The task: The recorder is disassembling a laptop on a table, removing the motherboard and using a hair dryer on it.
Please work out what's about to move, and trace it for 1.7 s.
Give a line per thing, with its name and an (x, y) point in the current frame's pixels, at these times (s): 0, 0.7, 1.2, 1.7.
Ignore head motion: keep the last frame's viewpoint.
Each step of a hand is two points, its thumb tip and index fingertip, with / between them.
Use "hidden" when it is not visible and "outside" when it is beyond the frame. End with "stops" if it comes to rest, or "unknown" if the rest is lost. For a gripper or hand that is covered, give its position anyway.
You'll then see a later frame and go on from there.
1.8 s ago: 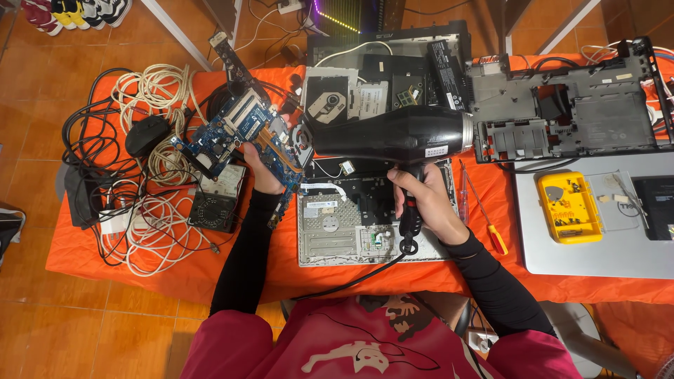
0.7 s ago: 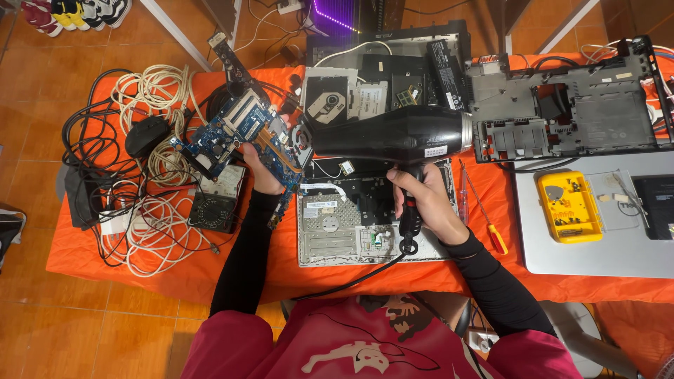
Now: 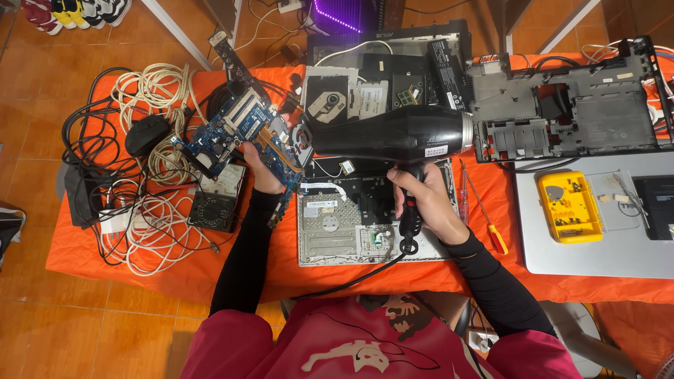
blue laptop motherboard: (246, 127) (247, 129) (255, 130) (267, 136)
left hand: (242, 145)/(275, 118) (244, 146)/(272, 117) (247, 153)/(281, 125) (268, 157)/(293, 134)

